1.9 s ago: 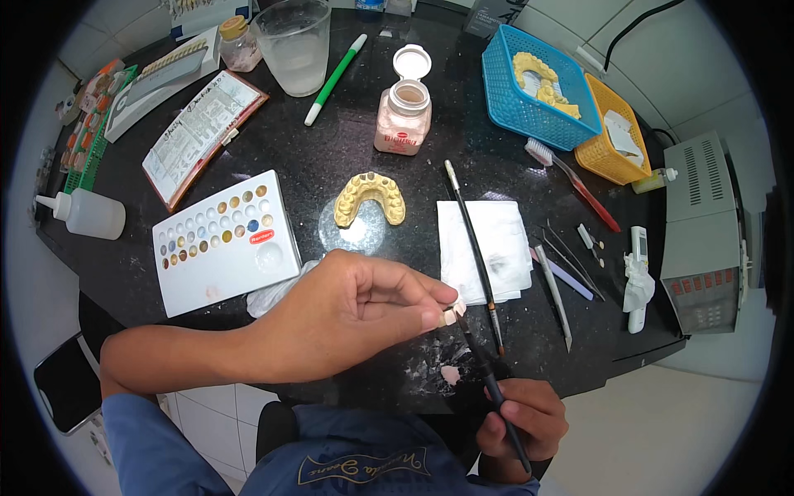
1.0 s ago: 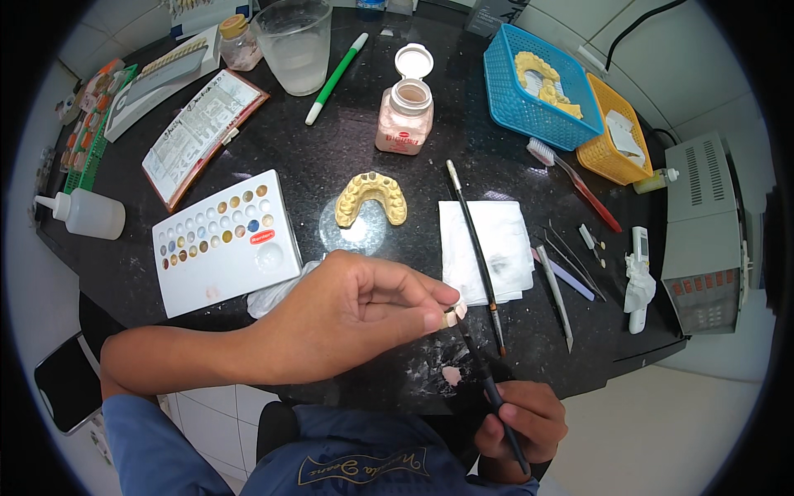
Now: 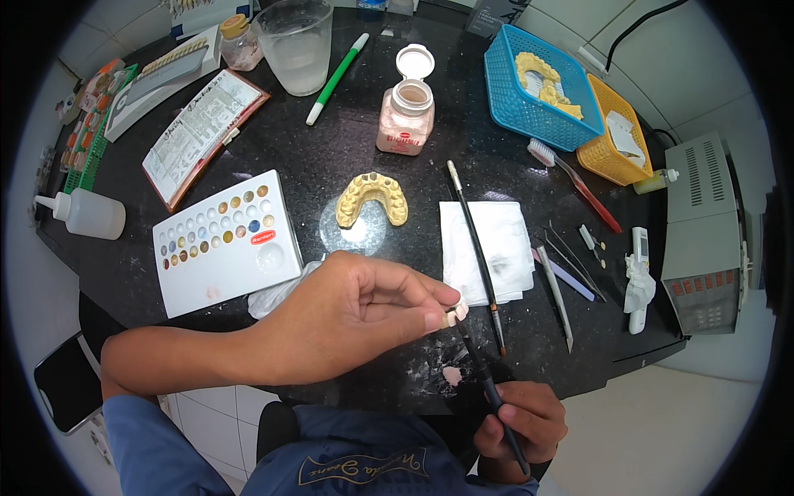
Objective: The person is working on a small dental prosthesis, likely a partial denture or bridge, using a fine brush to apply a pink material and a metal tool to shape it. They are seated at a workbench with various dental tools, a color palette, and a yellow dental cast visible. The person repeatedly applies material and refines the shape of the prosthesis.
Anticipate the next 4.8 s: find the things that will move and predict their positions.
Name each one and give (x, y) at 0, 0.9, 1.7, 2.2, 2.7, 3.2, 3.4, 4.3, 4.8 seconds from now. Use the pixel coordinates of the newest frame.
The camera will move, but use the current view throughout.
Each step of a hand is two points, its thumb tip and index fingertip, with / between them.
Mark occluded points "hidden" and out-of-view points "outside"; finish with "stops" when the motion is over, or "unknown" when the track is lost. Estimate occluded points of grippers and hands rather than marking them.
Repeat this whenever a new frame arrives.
small white dental bridge: (457, 315) (448, 308) (463, 306) (453, 298) (453, 301) (457, 306) (455, 308) (457, 316) (455, 315)
dark blue-grey fine brush: (494, 397) (585, 388) outside hidden (421, 436) (501, 424) (503, 406) (496, 399) (492, 396)
left hand: (435, 322)/(443, 322) (429, 315)/(439, 310) (448, 310)/(448, 310) (436, 304)/(443, 300) (436, 305)/(444, 301) (434, 312)/(435, 312) (432, 314)/(430, 315) (438, 323)/(435, 327) (438, 323)/(435, 328)
right hand: (471, 412)/(500, 408) (574, 410)/(598, 381) outside unknown

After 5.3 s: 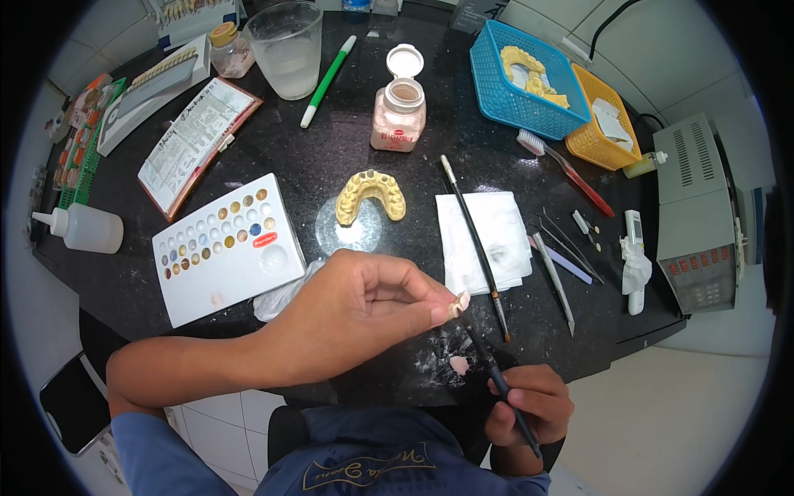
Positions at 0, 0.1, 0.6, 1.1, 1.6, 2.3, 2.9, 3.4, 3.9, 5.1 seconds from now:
small white dental bridge: (459, 305) (460, 305) (460, 305) (459, 306) (460, 305) (460, 312) (458, 313) (457, 311) hidden (447, 278)
dark blue-grey fine brush: (501, 383) (502, 383) (511, 380) (509, 379) (511, 379) (530, 379) (503, 391) (498, 390) (498, 390) (568, 201)
right hand: (484, 400)/(513, 391) (487, 399)/(514, 391) (500, 400)/(526, 386) (496, 398)/(523, 384) (495, 398)/(523, 384) (517, 401)/(543, 383) (485, 405)/(514, 397) (482, 403)/(510, 394) (481, 404)/(509, 395) (542, 212)/(543, 187)

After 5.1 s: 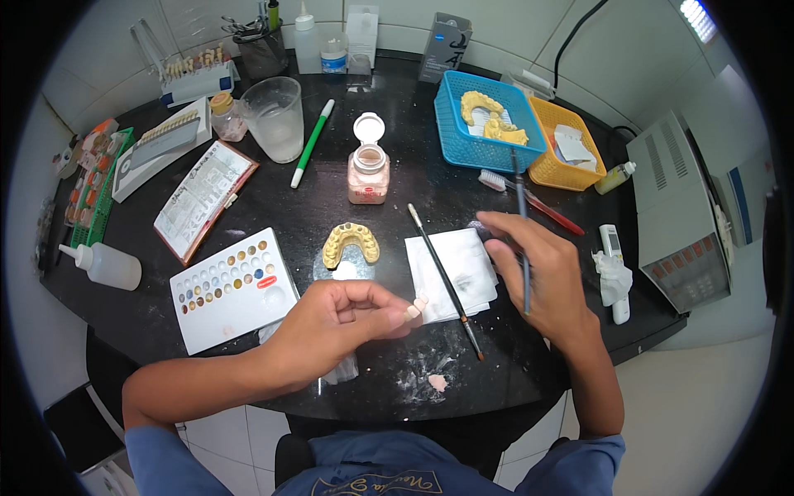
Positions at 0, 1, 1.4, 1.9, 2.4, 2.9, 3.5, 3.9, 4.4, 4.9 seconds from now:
small white dental bridge: (417, 308) (421, 309) (424, 314) (427, 326) (427, 327) (427, 328) (428, 333) (424, 351) (421, 364) (421, 366)
dark blue-grey fine brush: (522, 229) (528, 215) (565, 219) (508, 271) (476, 299) (531, 267) (571, 234) (467, 251) (454, 268) (454, 268)
folded white paper tissue: (452, 274) (472, 254) (485, 238) (423, 297) (414, 316) (439, 294) (439, 266) stops
silver metal scalpel: (518, 300) (518, 300) (518, 300) (518, 300) (518, 300) (518, 300) (518, 300) (521, 299) (524, 297) (506, 362)
left hand: (401, 315)/(410, 316) (405, 318)/(413, 319) (405, 322)/(413, 324) (410, 329)/(415, 333) (405, 334)/(415, 328) (409, 337)/(413, 337) (409, 344)/(414, 342) (408, 353)/(410, 357) (404, 361)/(402, 367) (402, 365)/(402, 367)
right hand: (499, 243)/(498, 221) (498, 231)/(487, 201) (507, 232)/(517, 189) (455, 315)/(440, 287) (434, 355)/(410, 339) (468, 301)/(466, 267) (526, 245)/(523, 232) (466, 279)/(471, 256) (543, 327)/(544, 300) (491, 365)/(502, 335)

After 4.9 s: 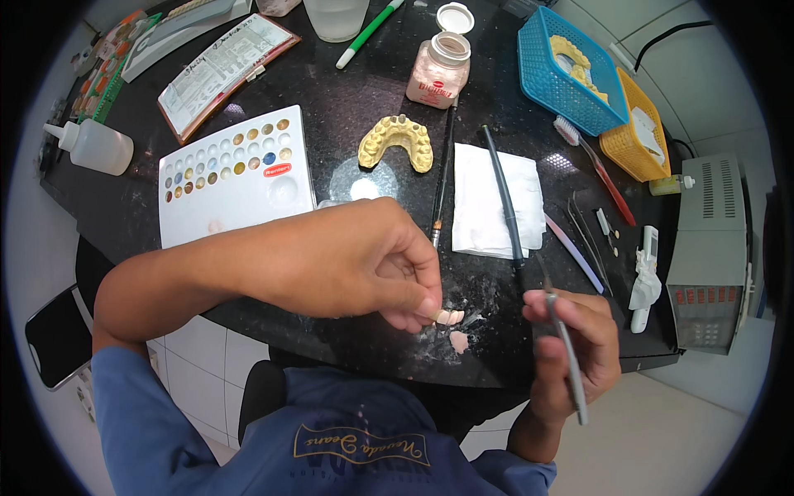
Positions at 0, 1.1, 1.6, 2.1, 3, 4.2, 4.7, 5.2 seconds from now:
small white dental bridge: (450, 317) (459, 311) (413, 348) (412, 346) (390, 338) (411, 352) stops
silver metal scalpel: (564, 341) (534, 368) (494, 420) (483, 424) (451, 429) (492, 415) stops
left hand: (429, 311)/(424, 314) (443, 299)/(431, 308) (394, 356)/(405, 355) (392, 355)/(401, 355) (378, 360)/(385, 354) (393, 365)/(404, 363) unknown
right hand: (538, 338)/(557, 305) (509, 356)/(531, 337) (456, 399)/(484, 392) (448, 404)/(472, 396) (416, 407)/(446, 397) (458, 402)/(482, 390) stops

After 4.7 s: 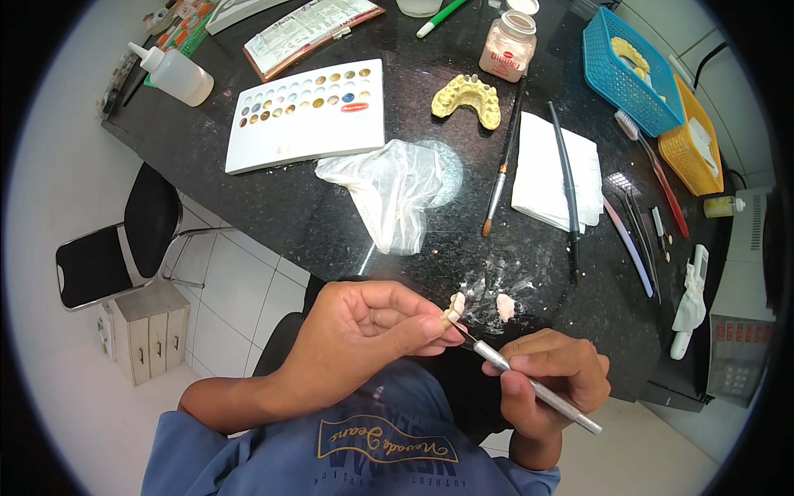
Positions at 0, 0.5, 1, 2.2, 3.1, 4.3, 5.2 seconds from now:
small white dental bridge: (453, 309) (453, 310) (453, 310) (544, 308) (545, 308) (548, 288) (548, 281)
silver metal scalpel: (530, 383) (531, 382) (531, 382) (606, 333) (607, 331) (576, 368) (554, 367)
right hand: (487, 372)/(518, 360) (491, 372)/(519, 360) (492, 371)/(516, 361) (565, 316)/(568, 293) (555, 317)/(560, 293) (553, 378)/(587, 365) (519, 370)/(565, 363)

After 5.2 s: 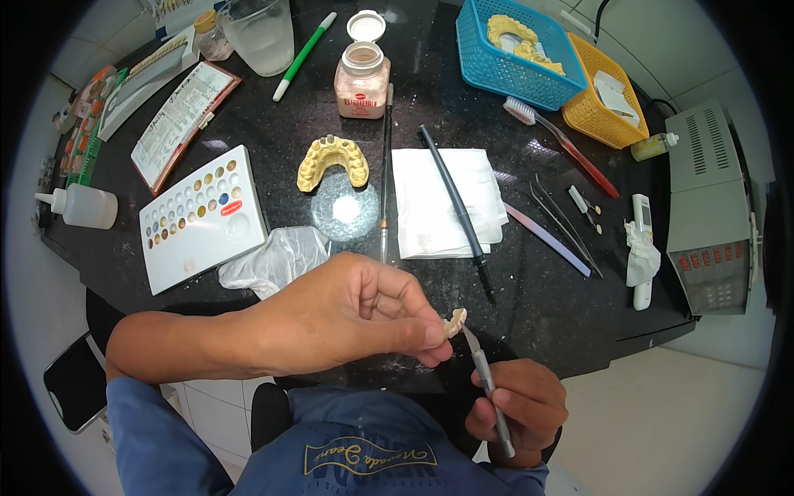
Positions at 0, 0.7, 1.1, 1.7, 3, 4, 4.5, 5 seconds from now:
silver metal scalpel: (490, 391) (489, 390) (481, 387) (497, 382) (482, 383) (481, 379) stops
left hand: (436, 335)/(436, 343) (439, 337)/(436, 343) (439, 335)/(437, 341) (436, 327)/(439, 339) (436, 322)/(436, 334) stops

